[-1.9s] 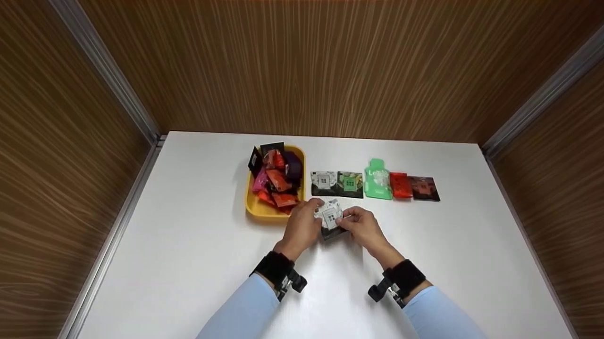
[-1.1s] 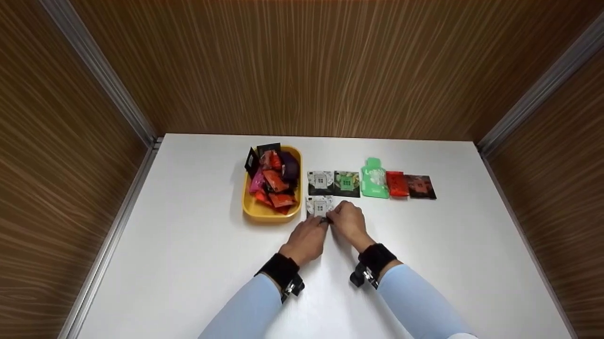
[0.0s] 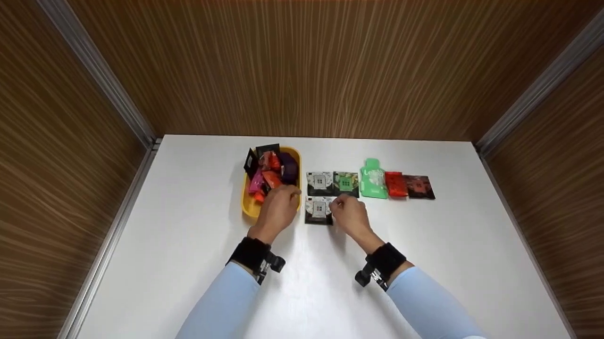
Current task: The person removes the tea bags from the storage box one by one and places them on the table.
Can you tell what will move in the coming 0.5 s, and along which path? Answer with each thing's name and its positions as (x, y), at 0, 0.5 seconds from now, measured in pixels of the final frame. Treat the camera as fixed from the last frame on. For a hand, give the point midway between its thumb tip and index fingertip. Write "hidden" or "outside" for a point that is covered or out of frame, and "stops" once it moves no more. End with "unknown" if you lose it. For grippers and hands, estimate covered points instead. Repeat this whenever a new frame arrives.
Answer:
left hand: (303, 192) (280, 175)
right hand: (336, 203) (323, 194)

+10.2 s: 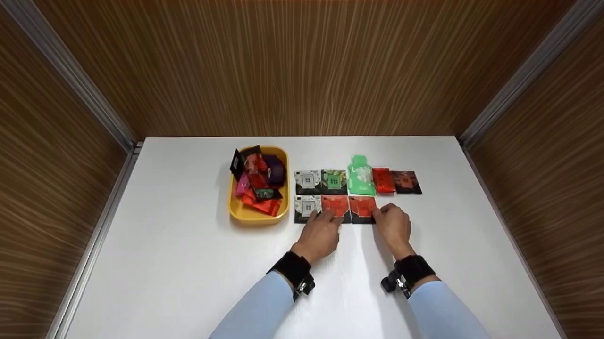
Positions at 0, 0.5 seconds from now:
left hand: (344, 222) (323, 198)
right hand: (383, 209) (353, 197)

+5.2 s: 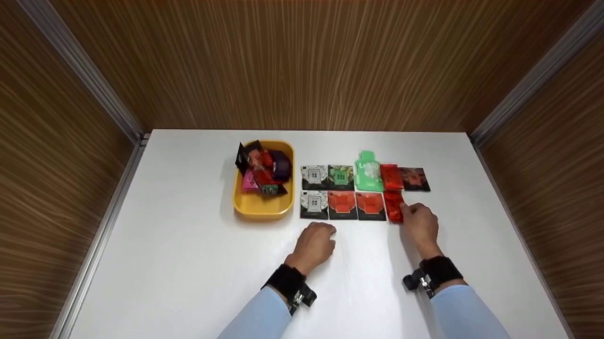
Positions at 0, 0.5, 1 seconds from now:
left hand: (338, 237) (327, 208) (286, 173)
right hand: (409, 206) (385, 186) (323, 178)

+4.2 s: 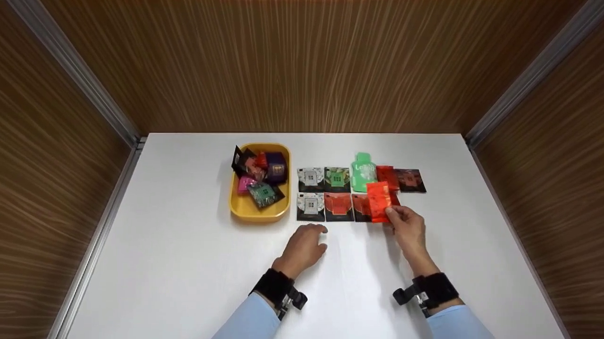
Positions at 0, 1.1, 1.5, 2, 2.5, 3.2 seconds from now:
shiny red foil tea packet: (379, 202) (411, 208) stops
left hand: (330, 236) (327, 245) (327, 244) (328, 233) (291, 190) (274, 166)
right hand: (392, 206) (427, 213) (428, 215) (427, 201) (351, 183) (318, 197)

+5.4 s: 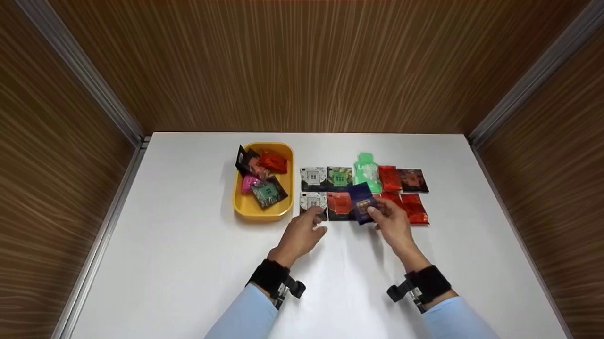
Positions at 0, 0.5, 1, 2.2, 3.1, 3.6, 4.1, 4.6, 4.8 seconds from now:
dark purple tea packet: (362, 203) (437, 206) stops
dark green and black tea bag: (268, 192) (268, 192) (268, 192) (268, 192) (268, 192) (268, 192) (271, 190) (273, 186) (270, 178)
left hand: (330, 216) (333, 240) (330, 240) (329, 239) (302, 199) (271, 183) (267, 188) (272, 185) (267, 178)
right hand: (376, 201) (449, 203) (451, 209) (454, 208) (350, 189) (301, 184) (289, 185) (290, 187) (294, 184)

